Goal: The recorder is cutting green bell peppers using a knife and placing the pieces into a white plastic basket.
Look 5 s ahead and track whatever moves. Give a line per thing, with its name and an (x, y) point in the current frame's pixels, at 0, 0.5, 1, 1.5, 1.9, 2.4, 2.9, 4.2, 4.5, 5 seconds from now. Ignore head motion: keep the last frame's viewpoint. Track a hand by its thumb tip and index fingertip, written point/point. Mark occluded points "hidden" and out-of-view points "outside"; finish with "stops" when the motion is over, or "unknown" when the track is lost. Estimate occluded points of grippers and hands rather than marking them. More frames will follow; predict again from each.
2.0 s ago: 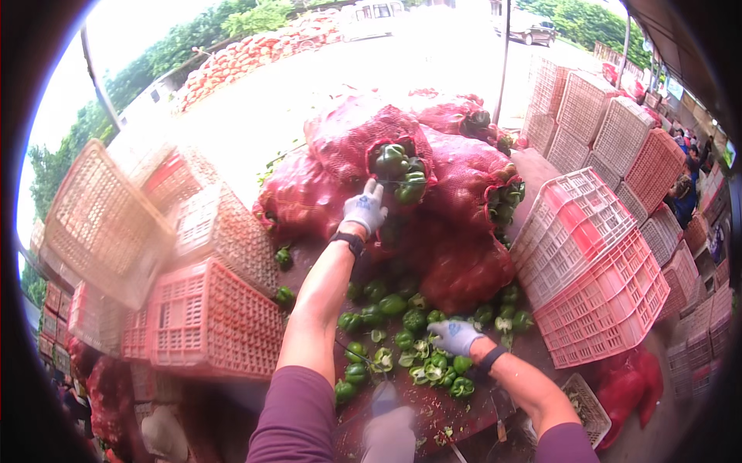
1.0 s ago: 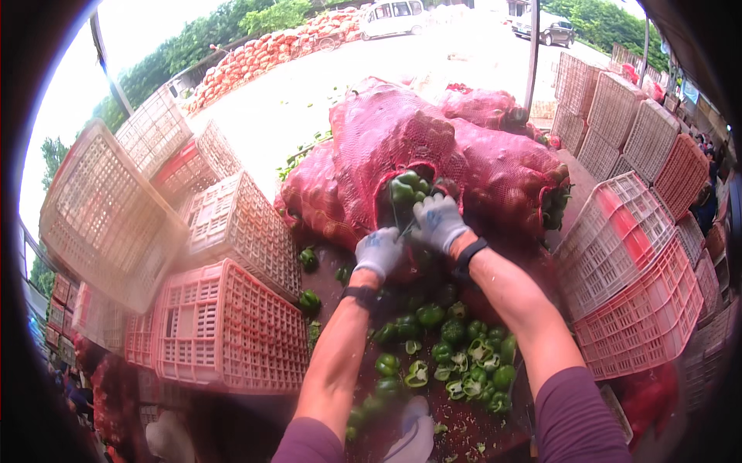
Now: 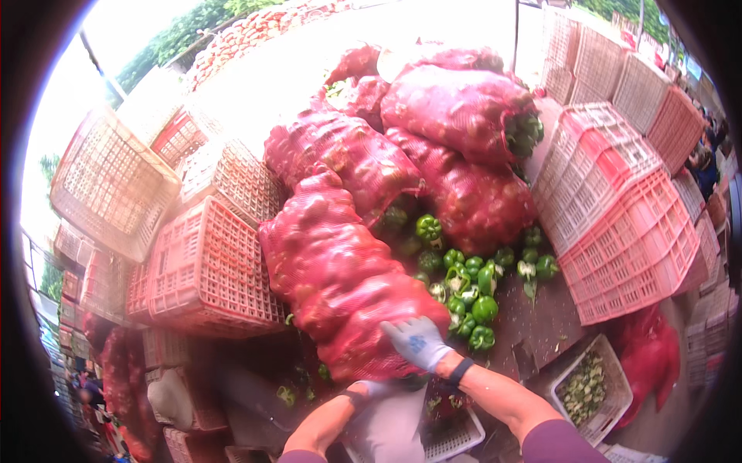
red mesh sack of green peppers: (345, 284) (348, 299) (355, 296) (364, 303) (377, 333) (368, 350) (377, 380) (381, 384) (382, 378) (389, 394)
cleaver with wooden handle: (525, 362) (525, 362) (524, 365) (527, 363) (531, 362) (425, 410) (446, 406) (399, 391) (409, 401) (414, 400)
left hand: (400, 376)/(399, 371) (374, 375)/(369, 360) (389, 363)/(379, 351) (384, 387)/(377, 383) (396, 384)/(392, 373) (399, 401)/(399, 397) (390, 401)/(391, 390) (396, 393)/(392, 392) (393, 392)/(388, 390) (380, 402)/(382, 402)
right hand: (401, 338)/(391, 322) (433, 369)/(431, 357) (517, 398)/(523, 387) (511, 390)/(525, 370) (528, 383)/(535, 368) (454, 421)/(446, 412) (464, 416)/(454, 406) (416, 395)/(416, 387) (425, 402)/(425, 393) (429, 395)/(427, 387)

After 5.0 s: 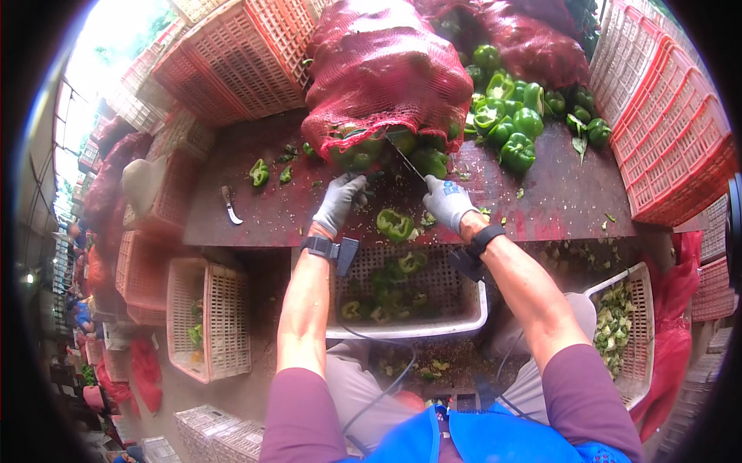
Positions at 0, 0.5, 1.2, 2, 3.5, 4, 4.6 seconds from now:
cleaver with wooden handle: (408, 162) (395, 172) (406, 158) (344, 186) (445, 216) (394, 198) (370, 198)
green tie string: (362, 135) (365, 185) (326, 187) (343, 206) hidden hidden hidden
green bell pepper: hidden hidden (368, 213) (368, 213) (368, 213) (365, 211) (352, 202)
left hand: (360, 178)/(363, 184) (357, 184)/(360, 188) (318, 201)/(331, 210) (343, 226)/(350, 240) (335, 226)/(332, 222) (370, 211)/(346, 197) (355, 205)/(347, 200)
right hand: (429, 195)/(429, 190) (407, 205)/(402, 201) (428, 187)/(424, 181) (377, 192)/(375, 189) (460, 249)/(462, 238) (415, 231)/(418, 225) (373, 212)/(379, 211)

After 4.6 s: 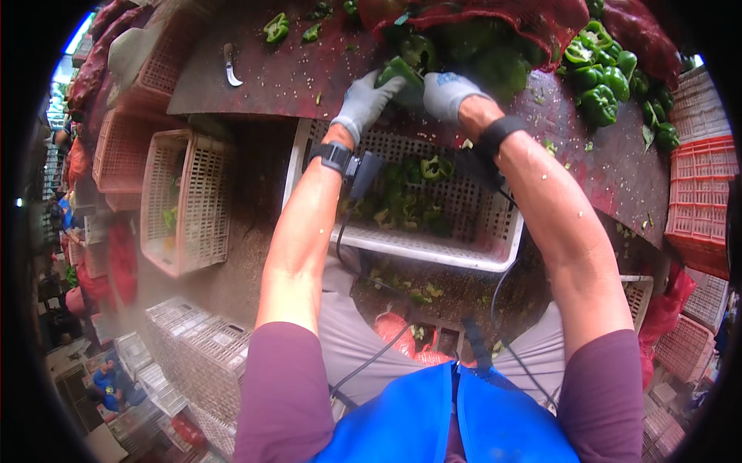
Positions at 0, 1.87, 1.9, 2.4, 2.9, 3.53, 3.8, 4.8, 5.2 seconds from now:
cleaver with wooden handle: (424, 79) (561, 129) (560, 130) (587, 128) (573, 134) (577, 114) (582, 121) (519, 107) (583, 118)
green bell pepper: (402, 76) (377, 83) stops
green bell pepper: hidden (557, 99) (555, 99) (568, 117) (570, 120) (561, 116) (561, 116) (561, 116) (614, 145)
green bell pepper: hidden hidden hidden hidden hidden hidden (502, 49) (498, 111) (562, 109)
left hand: (401, 82)/(389, 75) (542, 116)/(528, 85) (542, 113)/(526, 82) (529, 132)/(532, 93) (546, 130)/(541, 100) (531, 76)/(508, 40) (532, 71)/(513, 29) (492, 130)/(490, 96) (523, 113)/(525, 76)
right hand: (425, 97)/(429, 98) (567, 173)/(570, 166) (566, 175)/(569, 167) (584, 160)/(585, 153) (575, 172)/(574, 166) (575, 149)/(572, 144) (582, 157)/(582, 153) (513, 134)/(512, 131) (578, 145)/(576, 141)

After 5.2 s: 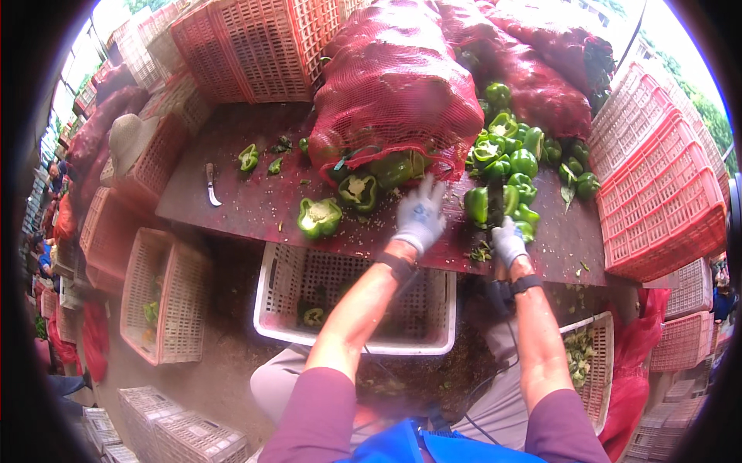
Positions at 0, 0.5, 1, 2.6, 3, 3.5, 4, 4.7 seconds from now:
cleaver with wooden handle: (496, 206) (500, 201) (490, 208) (475, 216) (474, 211) (476, 213) (499, 220) (478, 222)
green bell pepper: (522, 220) (541, 226) stops
green bell pepper: hidden (386, 160) (425, 211) (404, 214) (404, 214) (404, 214) hidden hidden
green bell pepper: hidden hidden hidden hidden (378, 171) (400, 170) (450, 216) (434, 226)
left hand: (438, 220)/(436, 189) (386, 183)/(387, 146) (423, 215)/(409, 201) (392, 179)/(370, 168) (376, 166)/(357, 153) (399, 173)/(388, 154) (450, 206)/(426, 203) (458, 221)/(437, 216)
right hand: (495, 231)/(494, 228) (493, 227)/(495, 223) (482, 246)/(487, 237) (475, 246)/(476, 243) (471, 242)/(473, 240) (472, 243)/(476, 240) (484, 254)/(489, 248) (468, 249)/(470, 246)

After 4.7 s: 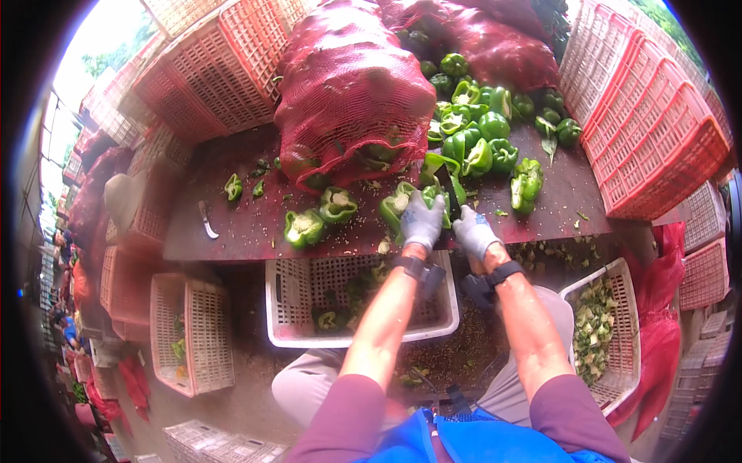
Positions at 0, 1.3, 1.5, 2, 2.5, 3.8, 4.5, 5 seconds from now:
cleaver with wooden handle: (453, 194) (453, 206) (459, 203) (450, 182) (405, 192) (565, 204) stops
green bell pepper: hidden hidden (384, 163) (374, 190) (376, 189) (375, 273) (369, 313) (353, 296)
left hand: (440, 199)/(420, 198) (399, 152)/(373, 137) (400, 156)/(374, 141) (375, 190)/(345, 183) (384, 193)/(356, 184) (348, 286)/(375, 266) (357, 317)/(378, 297) (361, 297)/(340, 285)
right hand: (457, 223)/(460, 220) (455, 236)/(460, 230) (459, 233)/(464, 228) (451, 217)/(456, 212) (407, 221)/(411, 214) (457, 264)/(444, 233) (384, 332)/(369, 316) (460, 252)/(453, 246)

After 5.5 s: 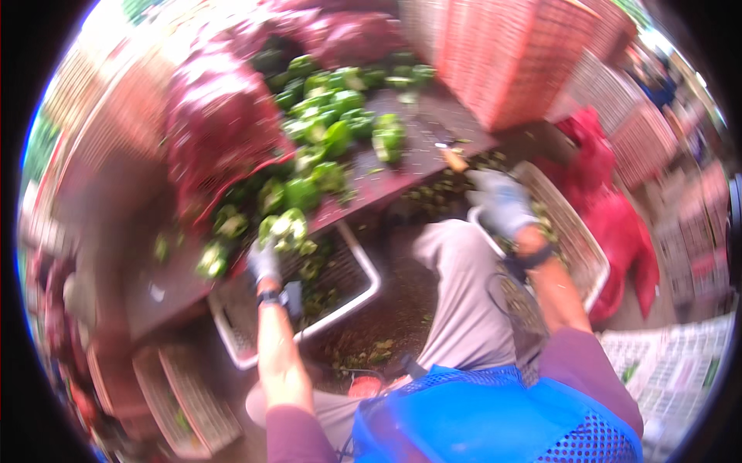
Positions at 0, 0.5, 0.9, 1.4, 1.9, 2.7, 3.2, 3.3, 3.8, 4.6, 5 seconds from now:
green bell pepper: (387, 138) (387, 138) (387, 138) (387, 138) (387, 138) (399, 135) (288, 264) (285, 271) (287, 282) (283, 259) (288, 269)
green bell pepper half: (283, 229) (285, 268) (284, 270) (287, 280) hidden hidden hidden hidden hidden hidden hidden
left hand: (271, 236)/(263, 235) (274, 269)/(271, 263) (291, 267)/(283, 255) (298, 282)/(296, 272) (309, 276)/(289, 264) (324, 275)/(320, 264) (285, 262)/(284, 248) (285, 266)/(280, 256) (287, 274)/(287, 263) (293, 263)/(282, 257) (301, 277)/(298, 265)
right hand: (424, 213)/(423, 197) (299, 275)/(286, 244) (299, 277)/(281, 241) (288, 284)/(276, 257) (411, 192)/(395, 177) (397, 137)/(407, 121) (304, 267)/(293, 238) (301, 271)/(283, 246) (292, 273)/(285, 255) (284, 250)/(288, 241) (297, 268)/(289, 257)

